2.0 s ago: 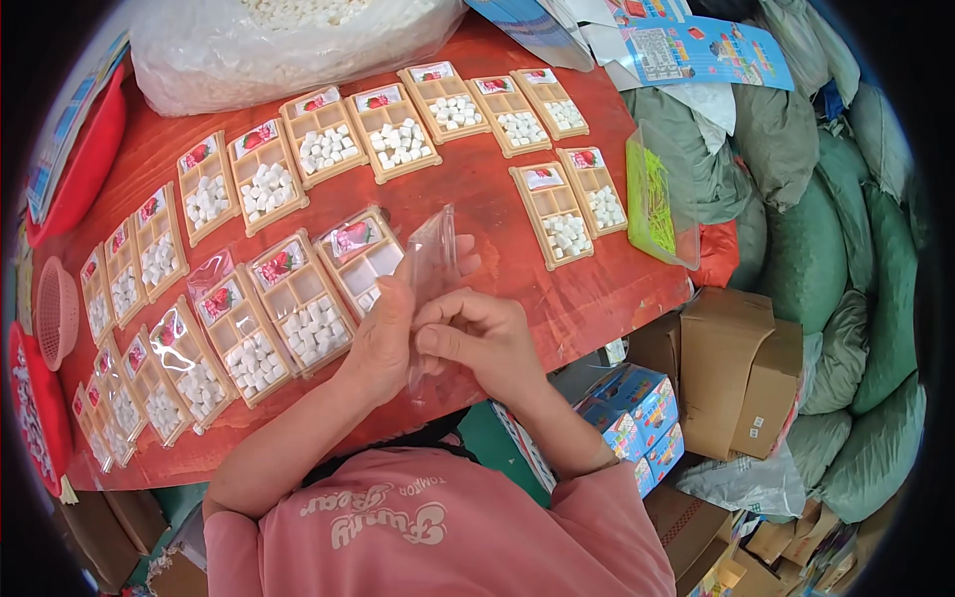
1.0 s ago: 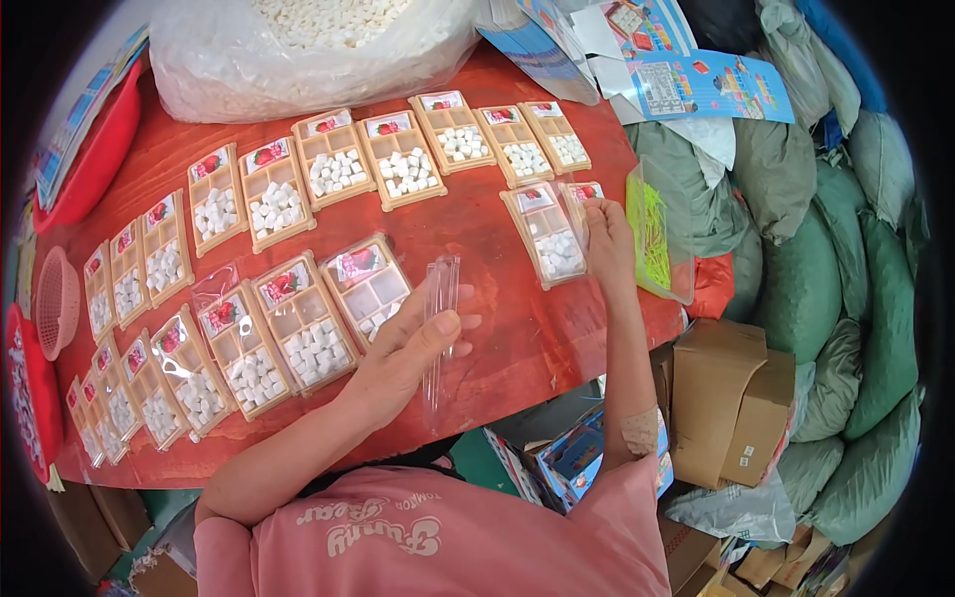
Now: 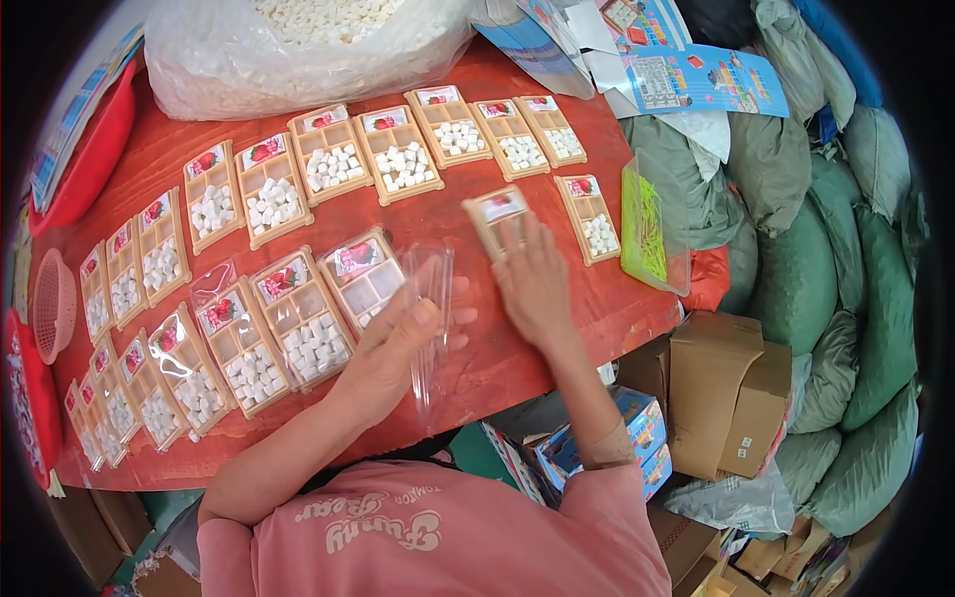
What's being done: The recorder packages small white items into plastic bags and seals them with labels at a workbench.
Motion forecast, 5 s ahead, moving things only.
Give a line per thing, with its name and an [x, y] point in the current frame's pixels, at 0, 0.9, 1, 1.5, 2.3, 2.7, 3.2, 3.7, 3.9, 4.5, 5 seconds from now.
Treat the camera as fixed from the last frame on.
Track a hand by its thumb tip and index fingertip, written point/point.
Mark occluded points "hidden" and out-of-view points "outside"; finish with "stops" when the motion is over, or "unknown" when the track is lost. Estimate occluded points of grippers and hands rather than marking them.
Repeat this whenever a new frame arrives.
thin stack of clear plastic lids: [430, 321] [437, 310] [448, 316] [464, 288] hidden hidden hidden hidden hidden hidden hidden
beige tray of white pieces: [507, 239] [445, 273] [445, 273] [445, 273] [441, 269] [453, 271] stops
beige tray of white pieces: [589, 218] [540, 236] [523, 241] [525, 254] [525, 254] [524, 250] [535, 249] [542, 241] [544, 236] [545, 226] hidden
clear plastic lid: [507, 239] [447, 272] [447, 272] [446, 271] [445, 268] [452, 270] [452, 270] [452, 270] hidden hidden hidden
left hand: [421, 299]/[441, 262] [404, 274]/[438, 242] [425, 273]/[441, 245] [462, 288]/[429, 254] [492, 358]/[494, 291] [464, 360]/[474, 320] [462, 341]/[472, 307] [464, 338]/[470, 314] [472, 336]/[475, 318] [414, 367]/[421, 327] [66, 465]/[58, 463]
right hand: [498, 265]/[510, 221] [538, 251]/[558, 222] [525, 263]/[550, 229] [483, 352]/[490, 316] [558, 255]/[568, 235] [527, 281]/[544, 244] [530, 277]/[550, 237] [540, 271]/[557, 230] [546, 269]/[563, 228] [559, 237]/[587, 198] [254, 273]/[249, 209]

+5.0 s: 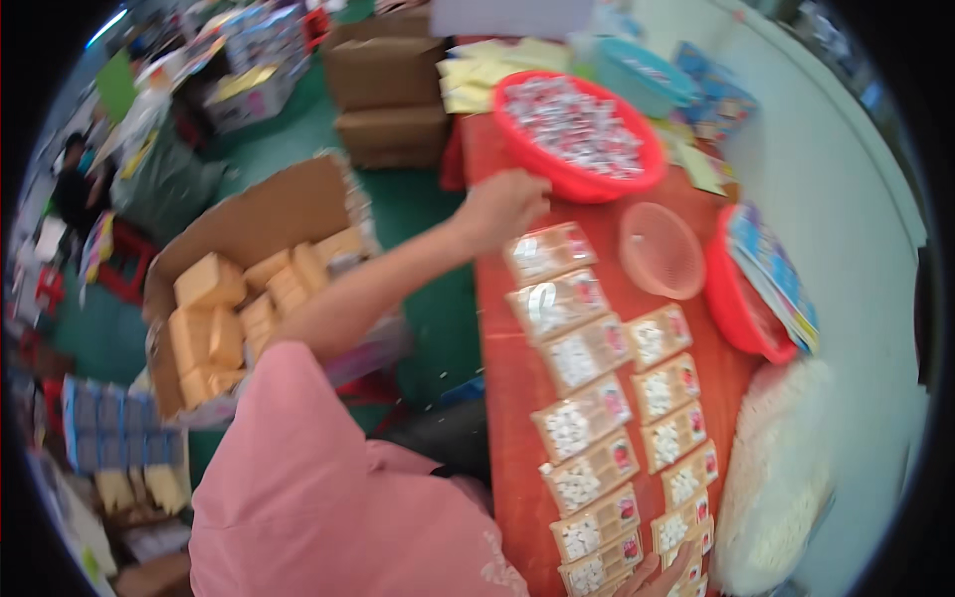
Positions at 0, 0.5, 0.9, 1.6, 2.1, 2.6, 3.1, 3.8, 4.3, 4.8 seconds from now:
thick stack of clear plastic lids: hidden [361, 279] [359, 252] [585, 441] [674, 563] outside outside outside outside outside
left hand: [542, 207]/[545, 188] [368, 282]/[345, 285] [370, 271]/[366, 279] [563, 403]/[585, 422] [651, 580]/[652, 562] outside outside outside outside outside
right hand: [656, 555]/[688, 546] [625, 463]/[647, 452] [621, 475]/[633, 452] [608, 461]/[612, 439] outside/[660, 583] outside outside outside outside outside

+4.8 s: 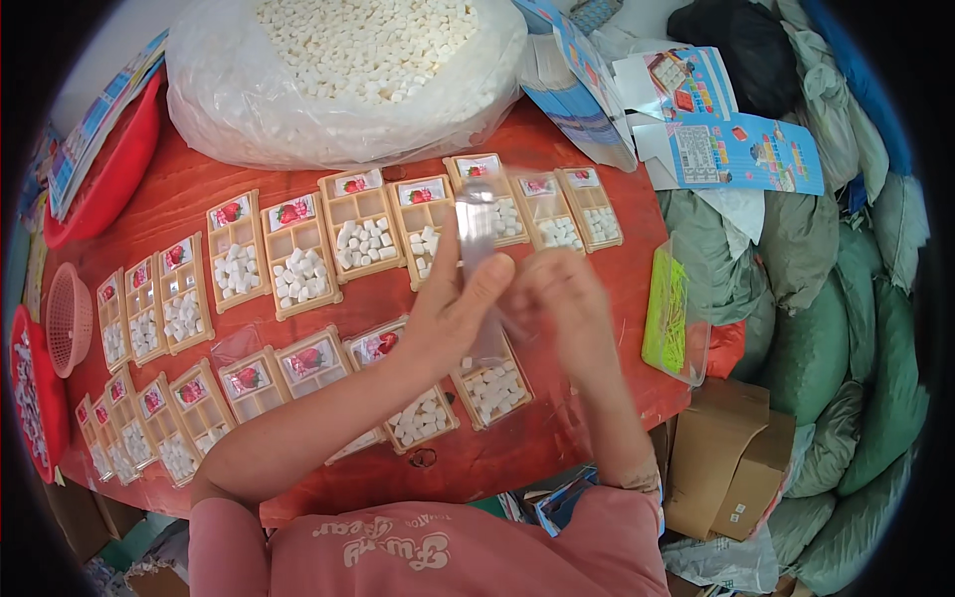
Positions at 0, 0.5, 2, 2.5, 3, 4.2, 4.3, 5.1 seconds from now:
thick stack of clear plastic lids: [479, 273] [445, 284] [394, 250] [384, 254] [381, 263] [385, 297] [383, 298] [349, 273]
clear plastic lid: [530, 246] [562, 216] [541, 220] stops
clear plastic lid: hidden hidden [509, 207] [490, 200] [496, 198] [478, 200] stops
left hand: [489, 256]/[491, 236] [446, 255]/[464, 258] [384, 218]/[411, 222] [371, 227]/[396, 233] [370, 235]/[405, 239] [352, 281]/[430, 294] [365, 281]/[410, 269] [335, 246]/[377, 245]
right hand: [544, 266]/[536, 273] [588, 207]/[585, 215] [556, 200]/[550, 213] [509, 207]/[524, 184] [518, 203]/[528, 182] [396, 301]/[390, 298] [396, 300]/[391, 295] [478, 233]/[467, 244]

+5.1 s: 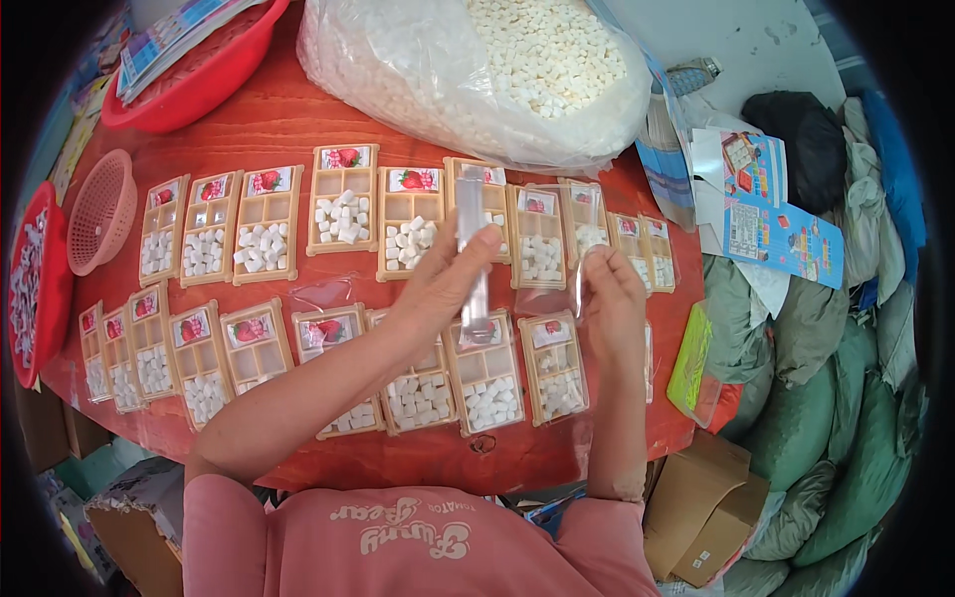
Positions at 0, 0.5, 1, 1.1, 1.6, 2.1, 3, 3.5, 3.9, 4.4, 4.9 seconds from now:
thick stack of clear plastic lids: [473, 254] [503, 293] [493, 294] [494, 295] [446, 270] [438, 272] [425, 274] [441, 284] [448, 301] [435, 301] [370, 241]
clear plastic lid: [552, 251] hidden hidden hidden [542, 236] stops
left hand: [487, 227]/[494, 235] [455, 235]/[499, 328] [505, 262]/[532, 283] [508, 269]/[522, 277] [459, 236]/[475, 246] [445, 233]/[459, 242] [425, 236]/[451, 245] [398, 227]/[468, 260] [392, 245]/[464, 329] [384, 243]/[455, 328] [374, 204]/[396, 218]
right hand: [588, 252]/[575, 258] [498, 307]/[499, 306] [501, 305]/[499, 299] [529, 294]/[520, 297] [578, 230]/[570, 247] [537, 253]/[551, 224] [540, 263]/[558, 231] [534, 267]/[565, 238] [444, 321]/[444, 315] [439, 318]/[436, 311] [528, 234]/[522, 241]

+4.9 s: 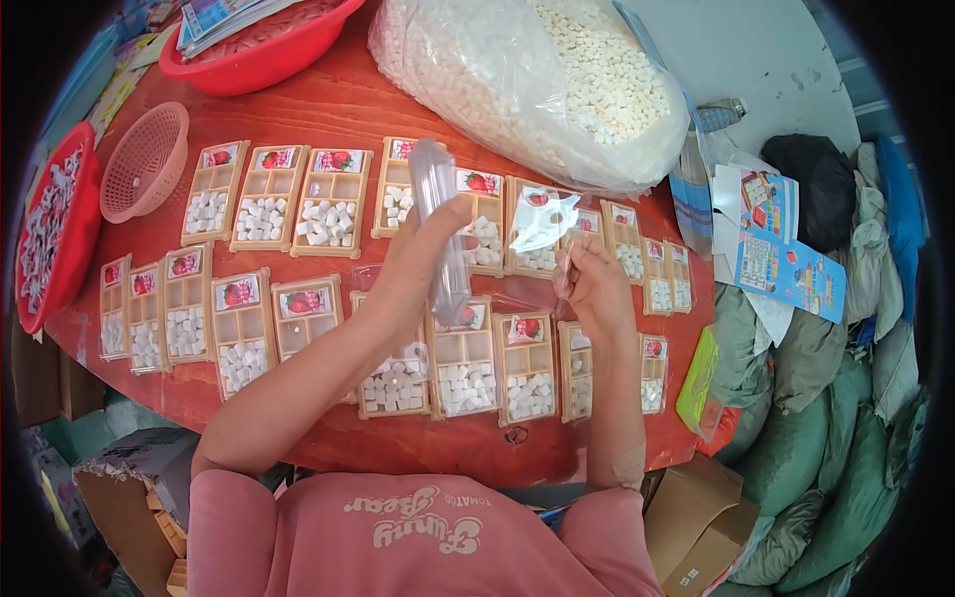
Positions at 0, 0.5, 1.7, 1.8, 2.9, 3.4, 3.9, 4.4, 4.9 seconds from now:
thick stack of clear plastic lids: [442, 231] [495, 226] [446, 253] [447, 255] [372, 219] [423, 234] [403, 230] [404, 257] [377, 213]
clear plastic lid: [540, 239] [532, 231] [527, 224] stops
clear plastic lid: hidden hidden hidden hidden [480, 224] [476, 222] [471, 216] [452, 221] [452, 221]
left hand: [459, 198]/[462, 215] [520, 184]/[522, 213] [417, 207]/[470, 230] [413, 210]/[469, 233] [355, 174]/[388, 191] [422, 182]/[453, 223] [392, 178]/[424, 209] [368, 208]/[451, 260] [370, 182]/[382, 174]
right hand: [574, 244]/[569, 251] [569, 228]/[576, 218] [506, 244]/[510, 231] [485, 262]/[484, 253] [523, 220]/[516, 231] [510, 219]/[522, 209] [479, 239]/[492, 218] [412, 278]/[407, 276] [393, 221]/[389, 224]

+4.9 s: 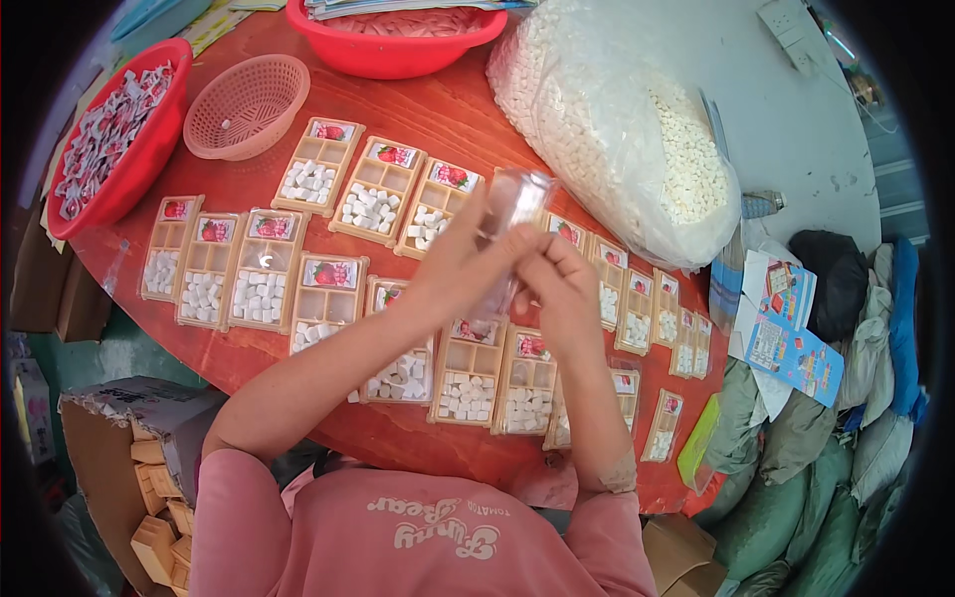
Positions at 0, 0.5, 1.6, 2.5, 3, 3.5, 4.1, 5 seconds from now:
thick stack of clear plastic lids: [504, 242] [481, 214] [459, 249] [384, 196] [389, 204] [381, 204] [362, 209] [272, 188]
beige tray of white pieces: [439, 209] [439, 209] [439, 209] [439, 209] [439, 209] [440, 202] [453, 193] [428, 187]
clear plastic lid: hidden hidden hidden [455, 217] [443, 211] [439, 202] [452, 193] [428, 187]
left hand: [521, 217]/[505, 206] [507, 169]/[508, 211] [432, 192]/[483, 257] [389, 143]/[414, 174] [412, 152]/[411, 199] [392, 154]/[408, 189] [346, 160]/[381, 183] [248, 145]/[289, 152]
right hand: [519, 253]/[511, 254] [547, 218]/[541, 228] [460, 266]/[454, 260] [489, 189]/[480, 196] [472, 202]/[471, 213] [406, 232]/[436, 192] [445, 233]/[459, 188] [396, 187]/[386, 198]

